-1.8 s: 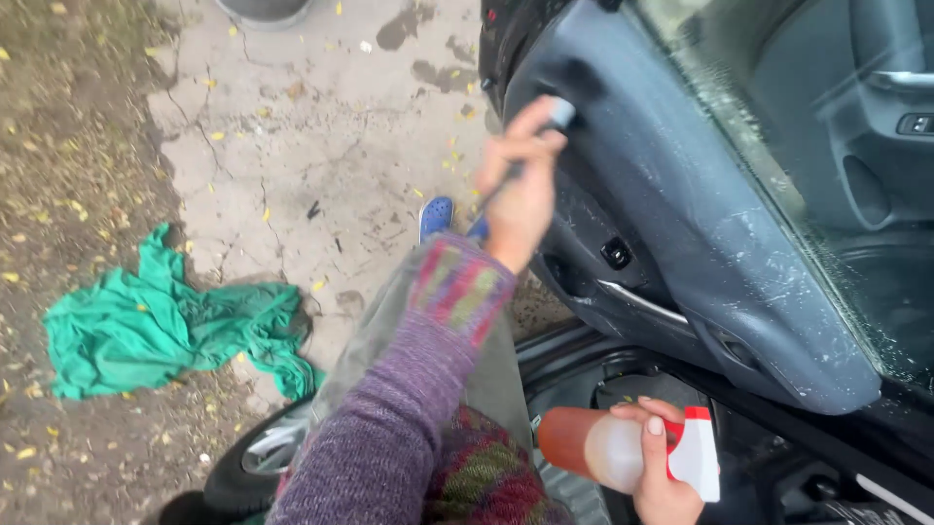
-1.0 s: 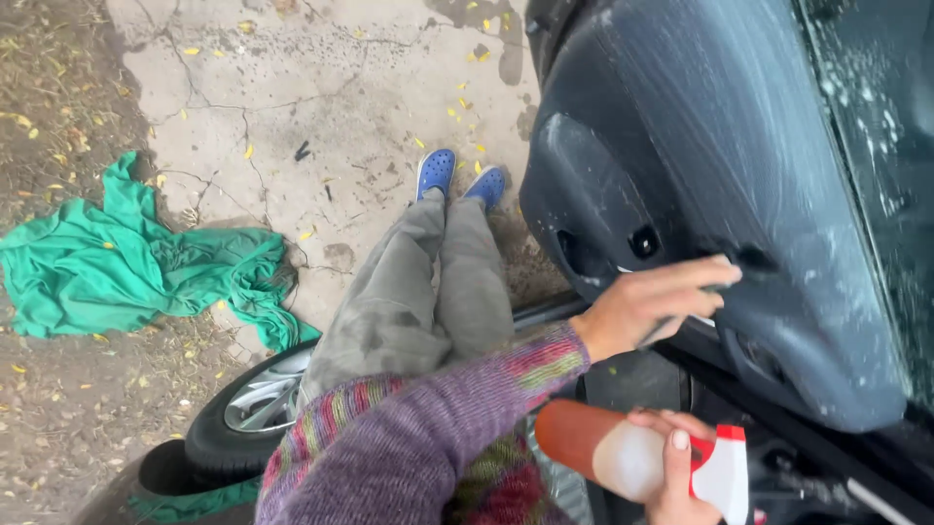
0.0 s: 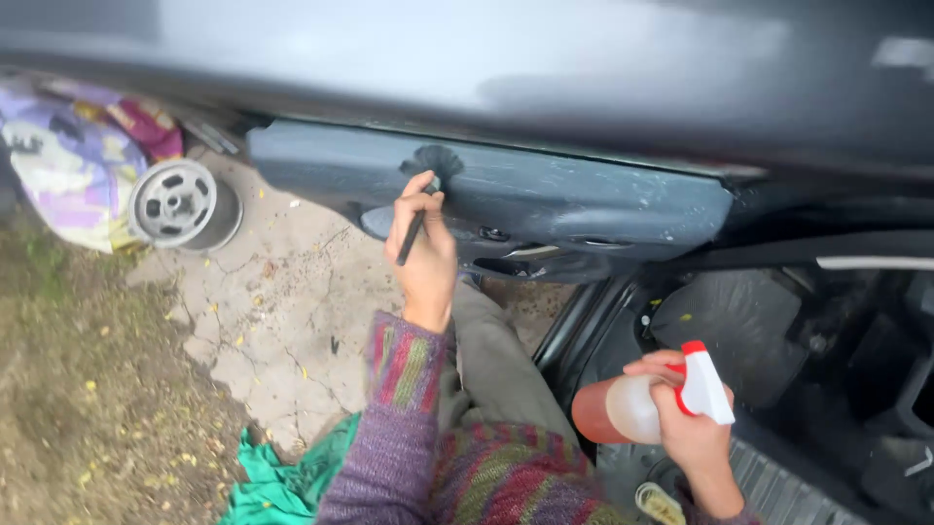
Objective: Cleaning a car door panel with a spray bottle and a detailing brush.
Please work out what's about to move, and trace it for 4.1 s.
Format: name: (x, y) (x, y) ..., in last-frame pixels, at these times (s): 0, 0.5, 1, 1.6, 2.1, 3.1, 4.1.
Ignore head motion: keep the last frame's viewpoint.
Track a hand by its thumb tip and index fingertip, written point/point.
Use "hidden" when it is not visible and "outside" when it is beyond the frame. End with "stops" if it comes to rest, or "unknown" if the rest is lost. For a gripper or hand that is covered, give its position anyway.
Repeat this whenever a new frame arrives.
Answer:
spray bottle with red and white trigger head: (642, 405) (668, 387) (689, 365) (681, 363) (679, 380) (651, 349) (708, 426)
black detailing brush: (419, 213) (656, 217) (724, 221) (595, 246) (694, 266) (501, 288) (660, 318)
left hand: (459, 208)/(466, 202) (634, 200)/(654, 190) (671, 241)/(703, 237) (590, 271)/(593, 272) (666, 296)/(674, 290) (500, 296)/(510, 295) (659, 307)/(683, 309)
right hand: (659, 383)/(652, 360) (675, 367)/(667, 343) (690, 342)/(686, 323) (686, 345)/(684, 326) (683, 352)/(682, 335) (648, 333)/(645, 329) (709, 409)/(708, 388)

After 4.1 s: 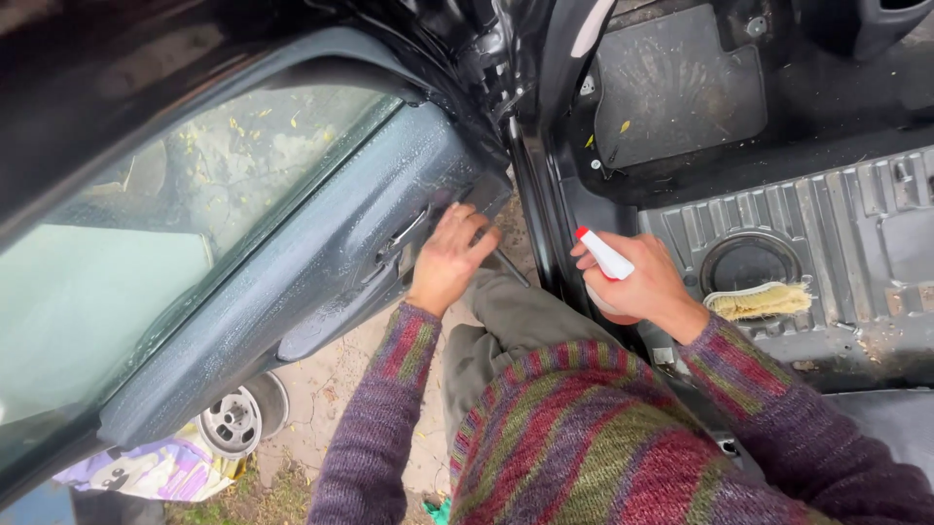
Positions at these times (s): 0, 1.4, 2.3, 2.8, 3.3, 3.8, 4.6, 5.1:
spray bottle with red and white trigger head: (606, 274) (636, 284) (590, 301) (564, 292) (514, 286) (451, 267) (478, 277) (475, 279)
black detailing brush: (489, 245) (496, 137) (468, 254) (465, 241) (430, 282) (415, 316) stops
left hand: (482, 236)/(494, 222) (486, 151)/(505, 122) (472, 237)/(473, 231) (454, 264)/(454, 256) (439, 276)/(436, 273) (412, 297)/(409, 301) (414, 285)/(415, 286) (414, 283)/(411, 282)
right hand: (594, 262)/(580, 247) (625, 267)/(612, 253) (576, 287)/(562, 277) (559, 293)/(543, 280) (509, 280)/(492, 274) (455, 269)/(450, 261) (455, 264)/(426, 246) (452, 259)/(416, 230)

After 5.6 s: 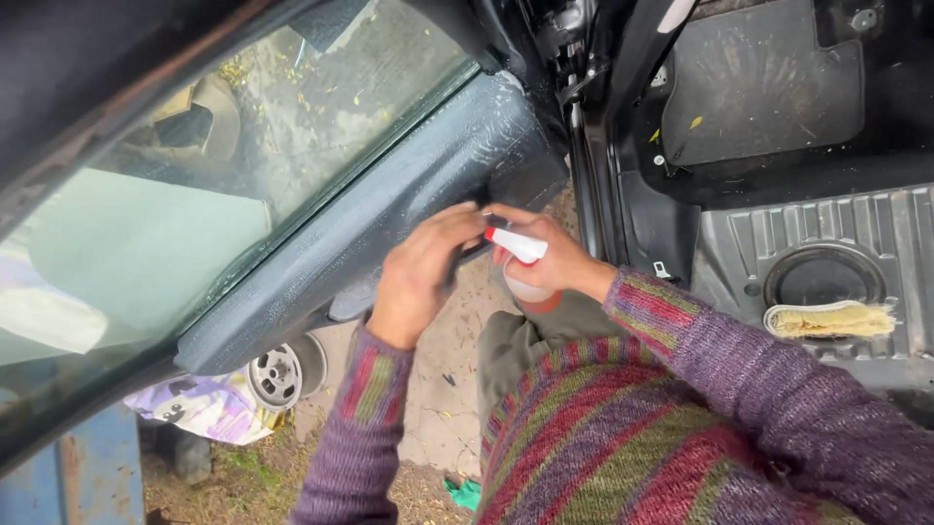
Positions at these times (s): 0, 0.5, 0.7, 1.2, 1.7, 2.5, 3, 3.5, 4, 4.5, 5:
spray bottle with red and white trigger head: (525, 268) (520, 265) (521, 269) (531, 268) (547, 281) (528, 273) (535, 253) (531, 194) (512, 139) (531, 165) (421, 234)
black detailing brush: (458, 254) (480, 242) (493, 220) (505, 240) (550, 195) (549, 198) (467, 391) (473, 439) (464, 440) (473, 436) (488, 464)
chrome door handle lever: (489, 214) hidden hidden hidden (480, 225) (459, 219) (450, 183) stops
left hand: (454, 243)/(459, 229) (477, 233)/(489, 224) (474, 234)/(489, 226) (512, 243)/(522, 229) (539, 203)/(538, 189) (522, 218)/(525, 207) (490, 390)/(482, 399) (491, 440)/(483, 450) (475, 442)/(475, 458) (492, 447)/(492, 461) (507, 469)/(504, 489)
right hand: (508, 263)/(503, 262) (513, 269)/(502, 266) (514, 271)/(503, 268) (509, 274)/(496, 245) (506, 297)/(497, 242) (505, 284)/(500, 272) (513, 254)/(503, 249) (506, 127)/(532, 144) (489, 50)/(521, 79) (502, 28)/(544, 68) (395, 90)/(413, 111)

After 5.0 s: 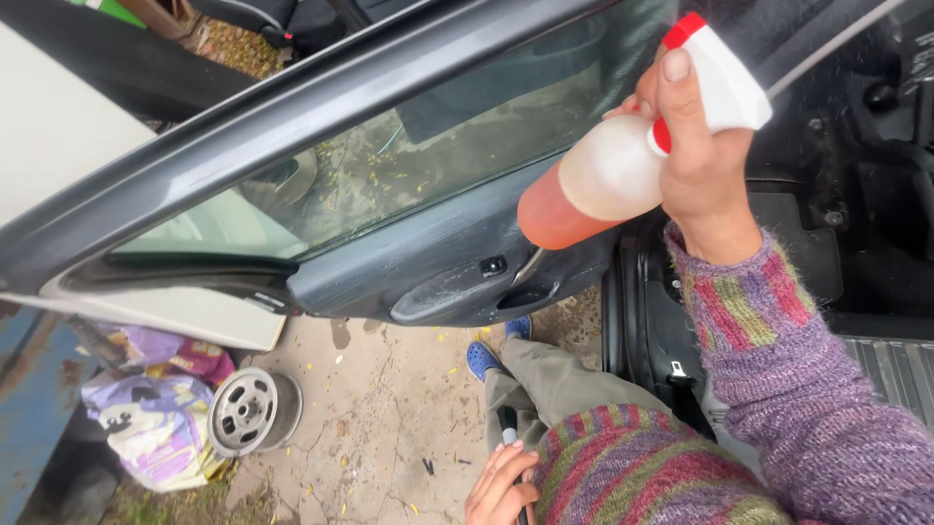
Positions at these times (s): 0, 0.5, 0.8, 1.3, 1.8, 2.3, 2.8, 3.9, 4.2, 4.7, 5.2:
spray bottle with red and white trigger head: (625, 163) (457, 206) (365, 250) (237, 321) (222, 351) (272, 339) (321, 334) (381, 346) (400, 351) (442, 345) (458, 343)
black detailing brush: (515, 467) (505, 487) (494, 494) (467, 521) outside outside outside (256, 329) (273, 323) (236, 326) (279, 304)
left hand: (533, 475)/(526, 494) (519, 491)/(512, 509) (514, 502)/(506, 520) (488, 524)/outside outside outside outside (252, 321)/(248, 333) (266, 314)/(260, 327) (254, 303)/(255, 294) (269, 304)/(279, 295)
right hand: (676, 67)/(646, 98) (472, 111)/(475, 149) (350, 168)/(372, 194) (174, 258)/(224, 278) (145, 314)/(199, 311) (206, 312)/(253, 305) (265, 304)/(306, 302) (358, 322)/(364, 323) (377, 323)/(385, 324) (418, 321)/(424, 320) (437, 321)/(443, 319)

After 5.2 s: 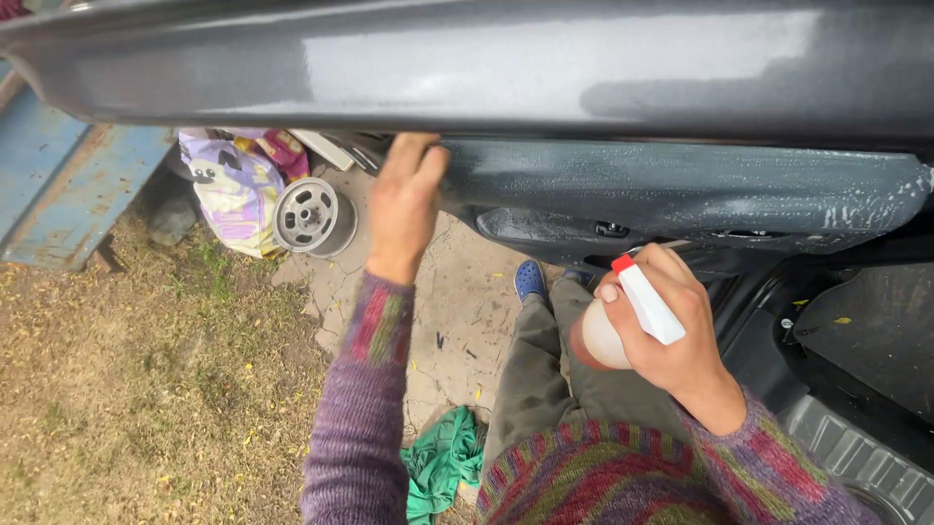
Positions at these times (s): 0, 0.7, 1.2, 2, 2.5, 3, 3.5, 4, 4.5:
spray bottle with red and white trigger head: (613, 324) (618, 320) (624, 326) (622, 335) (644, 324) (654, 340) (663, 340) (607, 354) (392, 416)
black detailing brush: (414, 163) (427, 168) (411, 180) (394, 180) (380, 190) (357, 218) (394, 158) (275, 321) outside
left hand: (404, 158)/(420, 153) (419, 167)/(428, 163) (403, 174)/(403, 175) (388, 165)/(382, 180) (392, 185)/(387, 193) (383, 211)/(389, 233) (387, 156)/(406, 171) (276, 333)/(282, 308) outside/(287, 523)
right hand: (602, 288)/(605, 285) (610, 290)/(612, 290) (621, 291)/(618, 290) (628, 295)/(626, 297) (666, 279)/(666, 288) (674, 285)/(671, 296) (686, 287)/(681, 296) (607, 307)/(598, 297) (372, 437)/(379, 424)

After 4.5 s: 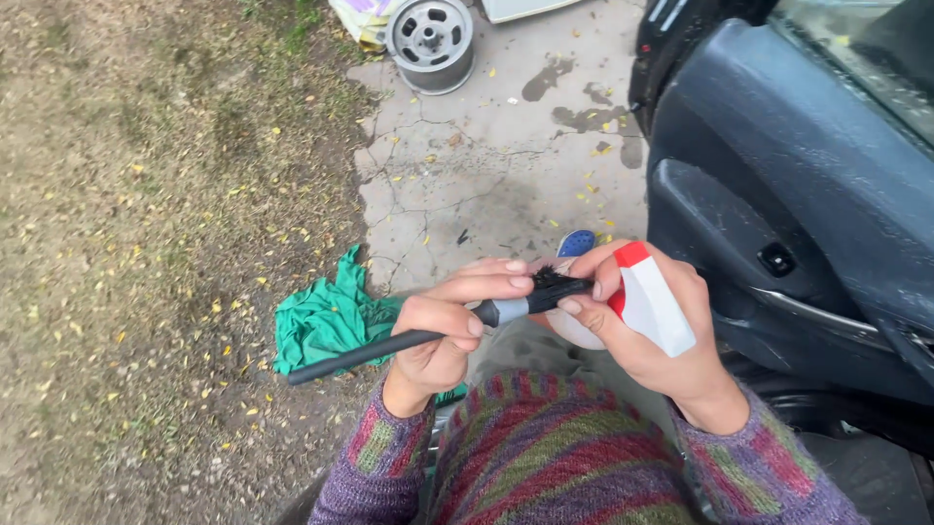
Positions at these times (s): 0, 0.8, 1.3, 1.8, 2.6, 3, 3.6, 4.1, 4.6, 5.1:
spray bottle with red and white trigger head: (620, 306) (541, 301) (556, 261) (517, 303) (484, 291) (479, 295) (487, 253) (486, 276) (541, 236) (548, 252)
black detailing brush: (438, 331) (380, 336) (357, 318) (377, 317) (322, 319) (344, 316) (250, 311) (351, 299) (388, 264) (476, 307)
left hand: (476, 337)/(472, 319) (403, 332)/(392, 331) (380, 326)/(367, 321) (411, 318)/(404, 315) (356, 315)/(330, 312) (372, 313)/(348, 310) (262, 314)/(234, 308) (385, 292)/(364, 291) (383, 274)/(385, 263) (496, 308)/(482, 269)
right hand: (572, 307)/(600, 304) (489, 320)/(487, 274) (512, 256)/(515, 246) (472, 313)/(469, 287) (443, 309)/(430, 250) (439, 294)/(436, 278) (455, 250)/(435, 216) (445, 295)/(446, 268) (503, 233)/(486, 173) (528, 220)/(542, 163)

